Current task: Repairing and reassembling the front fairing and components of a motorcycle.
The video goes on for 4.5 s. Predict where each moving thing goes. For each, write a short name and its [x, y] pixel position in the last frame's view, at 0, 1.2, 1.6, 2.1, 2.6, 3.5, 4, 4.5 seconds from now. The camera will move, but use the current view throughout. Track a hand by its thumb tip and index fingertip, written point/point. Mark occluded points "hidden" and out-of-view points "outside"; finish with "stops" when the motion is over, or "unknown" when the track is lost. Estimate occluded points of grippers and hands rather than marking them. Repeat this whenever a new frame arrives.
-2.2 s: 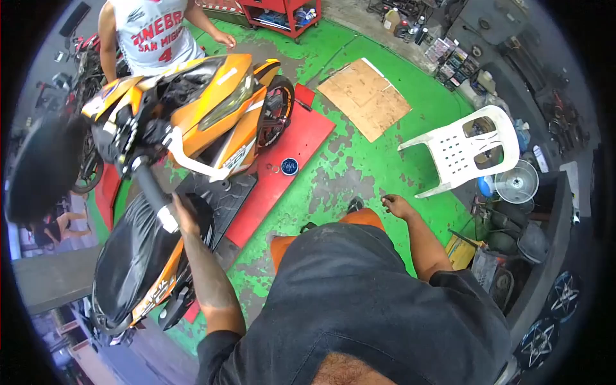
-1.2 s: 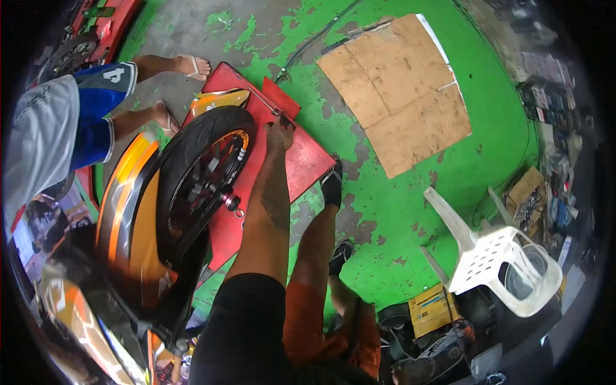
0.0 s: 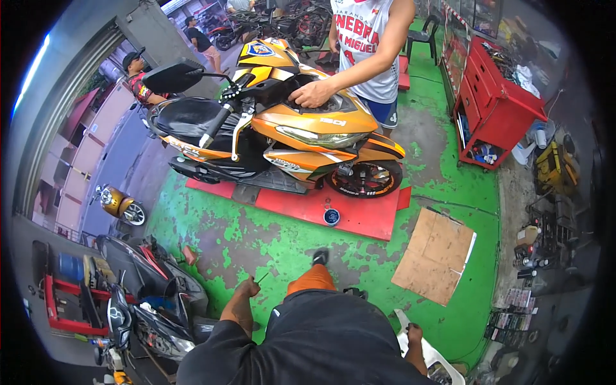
black-handled screwdriver: [258, 282] [233, 255] [254, 260] [267, 292] [250, 268] [261, 280] [261, 282] [263, 285]
left hand: [258, 285]/[253, 282] [238, 257]/[236, 257] [261, 261]/[256, 263] [272, 291]/[269, 291] [253, 269]/[253, 271] [269, 284]/[265, 284] [267, 282]/[265, 285] [270, 288]/[267, 290]
right hand: [409, 324]/[407, 324] [283, 102]/[293, 87] [260, 105]/[247, 115] [286, 100]/[288, 93] [295, 93]/[295, 95] [304, 113]/[299, 110] [292, 114]/[289, 112] [291, 113]/[287, 113]

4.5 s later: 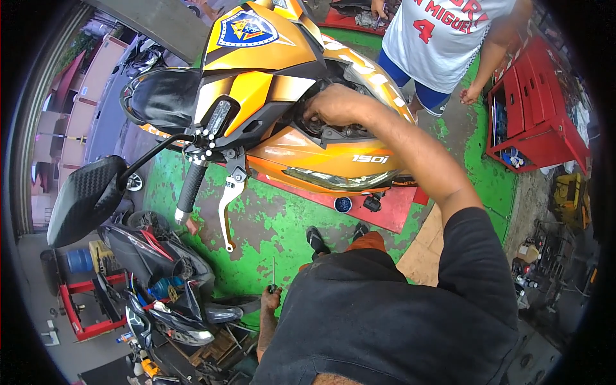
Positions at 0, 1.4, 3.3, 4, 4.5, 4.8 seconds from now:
black-handled screwdriver: [272, 284] [280, 278] [213, 208] [227, 199] [228, 175] [249, 162]
left hand: [279, 288]/[277, 287] [288, 284]/[283, 281] [217, 213]/[217, 212] [229, 207]/[229, 201] [227, 195]/[228, 174] [248, 186]/[250, 162]
right hand: [315, 121]/[308, 117] [315, 110]/[324, 102] unknown

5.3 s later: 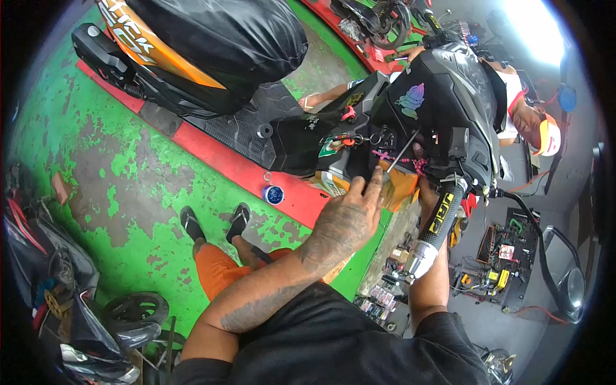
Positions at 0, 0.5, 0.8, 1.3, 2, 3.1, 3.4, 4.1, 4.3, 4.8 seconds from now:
black-handled screwdriver: [388, 171] [398, 171] [391, 178] [389, 190] [390, 200] [399, 195] [392, 196] [382, 188] [379, 180] [361, 170]
left hand: [377, 207]/[376, 172] [394, 196]/[390, 181] [394, 191]/[375, 193] [390, 188]/[387, 203] [394, 185]/[393, 200] [403, 187]/[401, 197] [401, 185]/[399, 197] [396, 182]/[391, 189] [392, 180]/[386, 183] [375, 159]/[380, 172]
right hand: [436, 175]/[443, 168] [435, 168]/[438, 162] [427, 169]/[427, 161] [403, 223]/[400, 214] [363, 236]/[378, 238] [384, 219]/[403, 219] [385, 229]/[370, 220] [356, 209]/[364, 216] [362, 209]/[376, 215] [394, 150]/[407, 149]

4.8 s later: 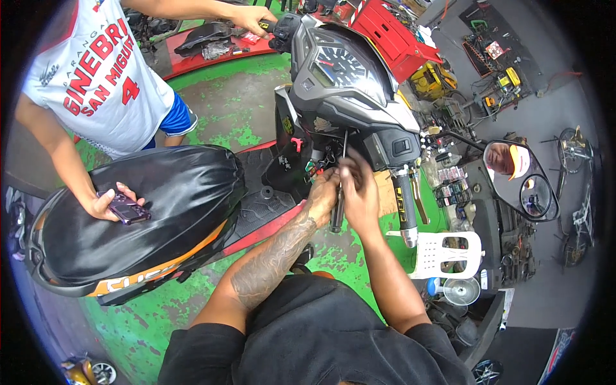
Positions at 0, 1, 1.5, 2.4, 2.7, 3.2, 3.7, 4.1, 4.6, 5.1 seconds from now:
black-handled screwdriver: [341, 183] [211, 182] [209, 182] [210, 194] [210, 190] [223, 194] [245, 118] [238, 82] [268, 63] [285, 57]
left hand: [340, 167]/[351, 170] [210, 183]/[218, 184] [207, 180]/[215, 183] [207, 193]/[215, 198] [207, 185]/[215, 191] [220, 175]/[228, 178] [244, 137]/[239, 117] [222, 55]/[230, 63] [236, 51]/[250, 51] [255, 36]/[264, 35]
right hand: [344, 171]/[349, 154] [340, 127]/[343, 125] [340, 129]/[344, 130] [276, 217]/[276, 216] [284, 215]/[291, 212] [356, 225]/[360, 199] [402, 102]/[408, 71] [373, 59]/[401, 37] [400, 70]/[439, 54] [383, 63]/[422, 50]

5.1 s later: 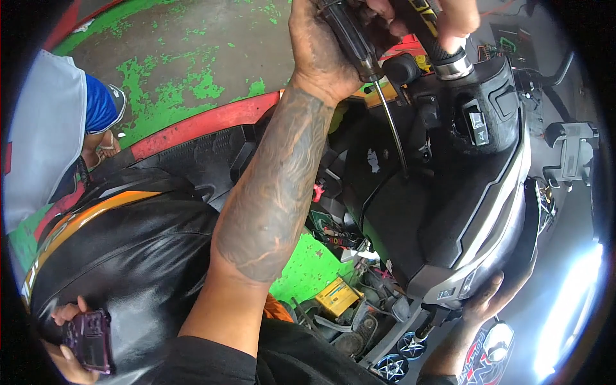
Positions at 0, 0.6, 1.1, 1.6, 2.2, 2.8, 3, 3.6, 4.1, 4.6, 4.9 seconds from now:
black-handled screwdriver: [375, 82] [383, 75] [378, 77] [382, 77] [380, 74] [379, 74] [378, 73] [359, 80] [350, 83] [340, 89] [340, 89]
left hand: outside/[352, 1] outside outside/[385, 15] outside outside outside outside [335, 9]/[328, 1] [321, 12]/outside [296, 21]/[303, 10] [308, 15]/[303, 12]

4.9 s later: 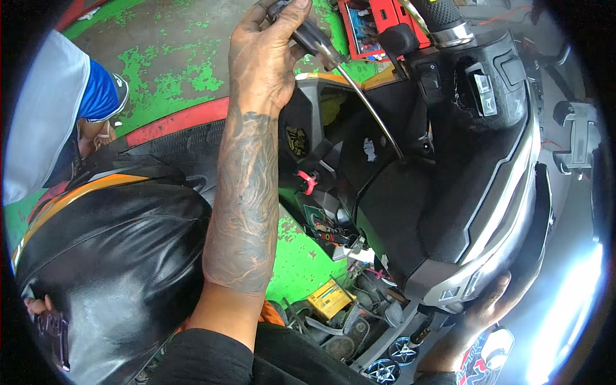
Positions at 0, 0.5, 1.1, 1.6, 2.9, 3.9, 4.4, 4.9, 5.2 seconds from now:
black-handled screwdriver: [338, 67] [368, 135] [367, 133] [360, 124] [365, 120] [246, 227] [239, 235] [208, 165] [223, 165]
left hand: outside [389, 150]/[393, 132] [391, 156]/[385, 127] [383, 147]/[385, 126] [380, 139]/[370, 112] [247, 198]/[246, 198] [231, 202]/[225, 201] [219, 167]/[211, 154] [236, 177]/[226, 165]
right hand: [511, 278]/[536, 255] [512, 272]/[538, 250] [494, 256]/[535, 232] [494, 258]/[538, 234] [491, 252]/[533, 229] [510, 259]/[534, 239] [512, 280]/[530, 259] [520, 283]/[543, 258] [516, 268]/[537, 247]

